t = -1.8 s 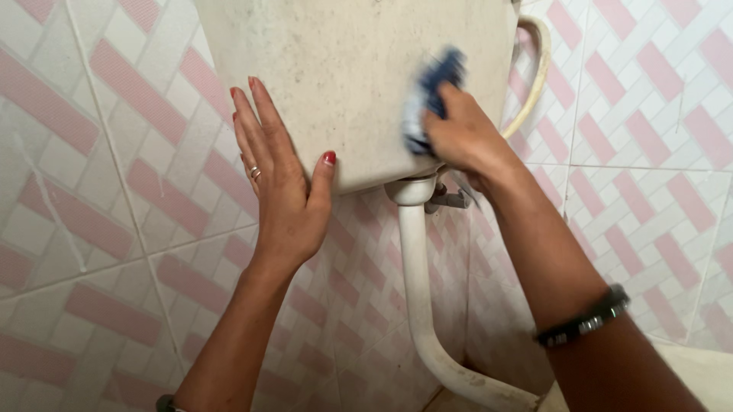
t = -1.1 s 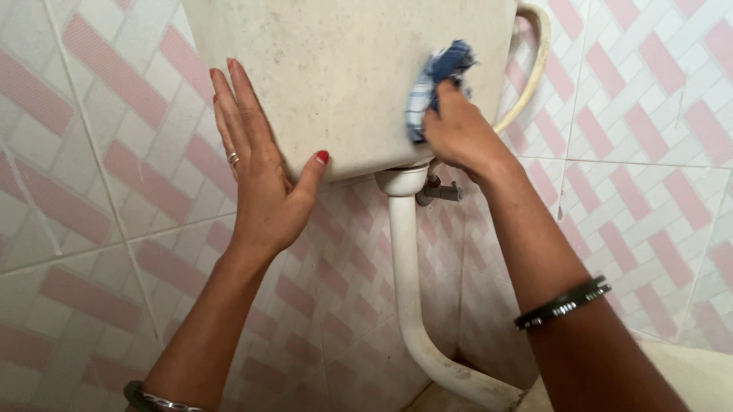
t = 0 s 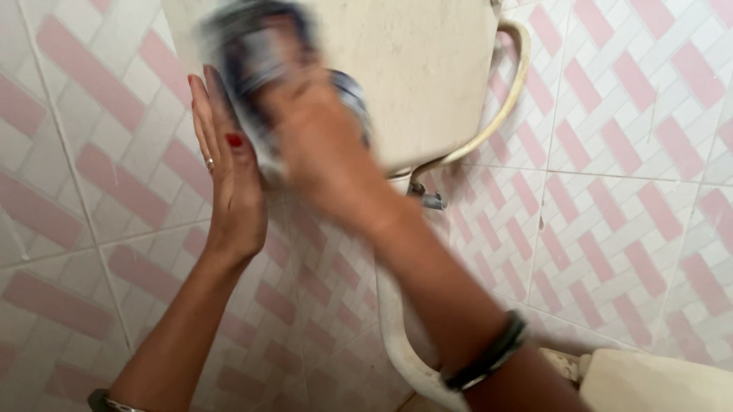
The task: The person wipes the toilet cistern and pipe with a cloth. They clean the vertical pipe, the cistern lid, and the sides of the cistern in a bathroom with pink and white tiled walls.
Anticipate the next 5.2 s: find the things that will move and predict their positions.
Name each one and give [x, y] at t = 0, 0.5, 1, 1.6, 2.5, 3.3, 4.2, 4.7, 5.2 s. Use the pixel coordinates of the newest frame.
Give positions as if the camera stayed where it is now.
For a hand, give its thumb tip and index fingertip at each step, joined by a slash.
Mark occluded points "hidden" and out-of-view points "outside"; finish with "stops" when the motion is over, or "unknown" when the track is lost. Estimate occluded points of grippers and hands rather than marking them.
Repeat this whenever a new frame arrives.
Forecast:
blue and white checked cloth: [269, 66] [435, 93] [268, 80] [374, 80] [300, 107] [306, 110] [396, 133] [270, 112] [221, 133]
left hand: [241, 140]/[210, 83] [287, 141]/[192, 68] [245, 137]/[201, 85] [280, 154]/[194, 74] [303, 165]/[210, 80] [306, 183]/[231, 74] [313, 191]/[233, 74] [209, 120]/[186, 50] [238, 148]/[219, 104]
right hand: [291, 143]/[279, 85] [430, 115]/[433, 95] [300, 132]/[236, 67] [365, 114]/[372, 107] [309, 162]/[306, 113] [338, 165]/[318, 113] [380, 161]/[381, 159] [279, 150]/[293, 72] [244, 182]/[208, 108]

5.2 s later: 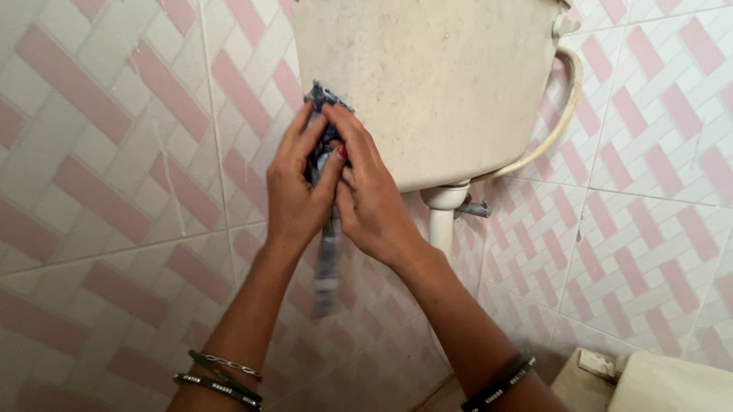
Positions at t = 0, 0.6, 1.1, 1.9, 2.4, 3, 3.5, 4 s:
blue and white checked cloth: [325, 132] [312, 110] [315, 87] [427, 81] [409, 99] [443, 117] [476, 138] [468, 121]
left hand: [334, 146]/[322, 105] [315, 132]/[306, 96] [319, 119]/[313, 88] [420, 135]/[393, 70] [373, 147]/[347, 73] [397, 185]/[341, 73] [398, 194]/[351, 72] [399, 202]/[351, 72]
right hand: [340, 177]/[328, 109] [360, 182]/[373, 104] [374, 180]/[368, 103] [402, 135]/[424, 93] [406, 155]/[410, 99] [412, 156]/[445, 111] [452, 159]/[481, 125] [449, 160]/[471, 111]

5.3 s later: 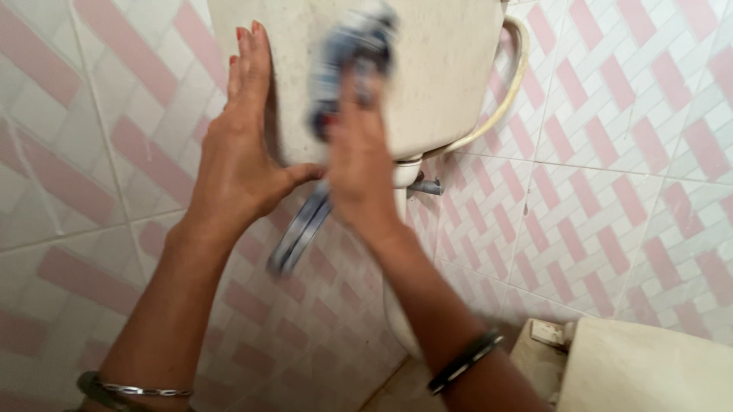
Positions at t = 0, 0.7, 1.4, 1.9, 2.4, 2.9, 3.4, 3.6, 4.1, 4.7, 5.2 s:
blue and white checked cloth: [349, 66] [348, 61] [350, 57] [317, 64] [304, 53] [300, 30] [363, 34] [350, 28] [408, 114] [389, 107] [293, 46]
left hand: [323, 177]/[253, 26] [317, 174]/[253, 28] [329, 170]/[259, 56] [356, 244]/[325, 183] [355, 269]/[341, 226] [315, 248]/[309, 228] [262, 89]/outside [281, 114]/[256, 17] [285, 106]/[255, 12] [281, 81]/[241, 18] [226, 78]/[225, 44]
right hand: [340, 123]/[352, 71] [347, 133]/[345, 64] [336, 115]/[348, 51] [303, 128]/[317, 54] [289, 113]/[301, 37] [287, 97]/[291, 23] [348, 66]/[369, 15] [324, 56]/[347, 9] [387, 123]/[410, 95] [373, 132]/[388, 106] [287, 125]/[290, 63]

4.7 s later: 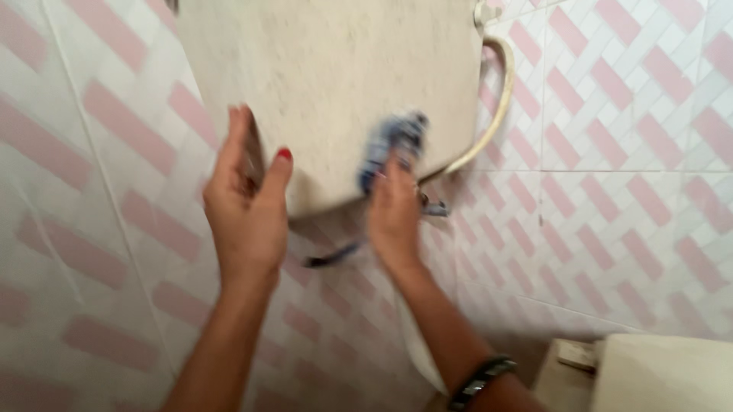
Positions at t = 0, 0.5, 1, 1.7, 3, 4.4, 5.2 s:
blue and white checked cloth: [393, 147] [291, 117] [376, 133] [392, 146] [406, 147] stops
left hand: [284, 151]/[243, 103] [235, 158]/[233, 126] [319, 202]/[231, 134] [338, 207]/[244, 138] [323, 212]/[225, 134] stops
right hand: [380, 173]/[392, 146] [296, 187]/[291, 131] [346, 153]/[375, 114] [362, 155]/[392, 131] [381, 161]/[410, 131] [385, 173]/[411, 141] [390, 163]/[403, 134]

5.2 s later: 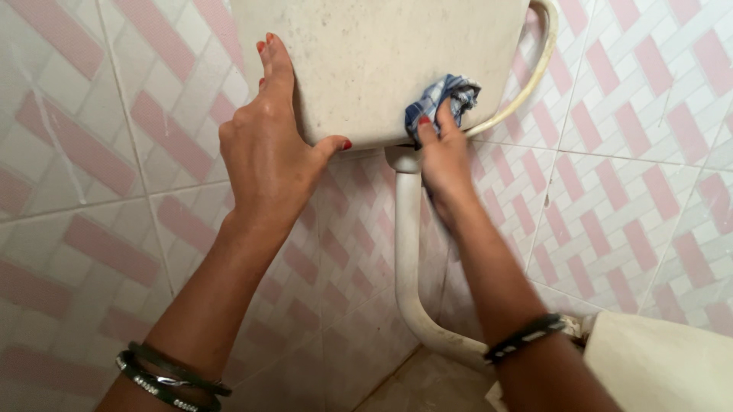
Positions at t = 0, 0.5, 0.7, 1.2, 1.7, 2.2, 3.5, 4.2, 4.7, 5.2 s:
blue and white checked cloth: [441, 106] [393, 61] [437, 90] [407, 67] [337, 49] [442, 113] [436, 97] [434, 97] [323, 50] [379, 62]
left hand: [346, 149]/[265, 36] [351, 139]/[274, 33] [351, 138]/[269, 27] [355, 139]/[285, 43] [328, 129]/[277, 39] [349, 148]/[277, 32] [346, 150]/[272, 39] [343, 148]/[268, 37] [333, 123]/[262, 33] [342, 138]/[271, 38]
right hand: [422, 116]/[438, 90] [380, 100]/[399, 52] [416, 100]/[438, 65] [401, 107]/[416, 61] [326, 100]/[343, 53] [430, 115]/[444, 102] [429, 113]/[437, 72] [426, 114]/[435, 78] [343, 103]/[344, 44] [364, 90]/[383, 40]

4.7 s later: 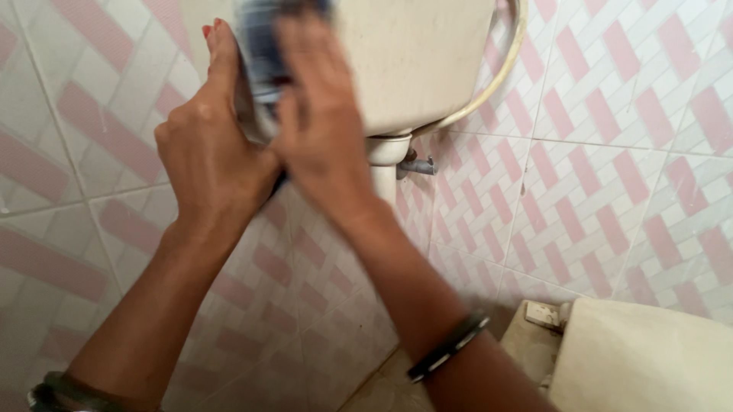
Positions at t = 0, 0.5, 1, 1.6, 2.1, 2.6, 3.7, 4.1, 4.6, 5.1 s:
blue and white checked cloth: [277, 44] [338, 54] [405, 96] [382, 76] [272, 68] [402, 106] [265, 57] [393, 95] [382, 64] [332, 55]
left hand: [294, 120]/[207, 27] [305, 136]/[217, 32] [275, 101]/[230, 26] [288, 91]/[228, 35] [263, 57]/[255, 61] [286, 82]/[243, 55] [241, 56]/[246, 64] [266, 83]/[225, 34] [270, 84]/[231, 34] [257, 69]/[242, 40]
right hand: [303, 99]/[298, 37] [325, 84]/[340, 31] [396, 111]/[403, 81] [371, 99]/[390, 72] [294, 96]/[294, 48] [390, 115]/[388, 96] [298, 105]/[281, 52] [388, 116]/[390, 92] [388, 112]/[381, 73] [320, 90]/[329, 56]

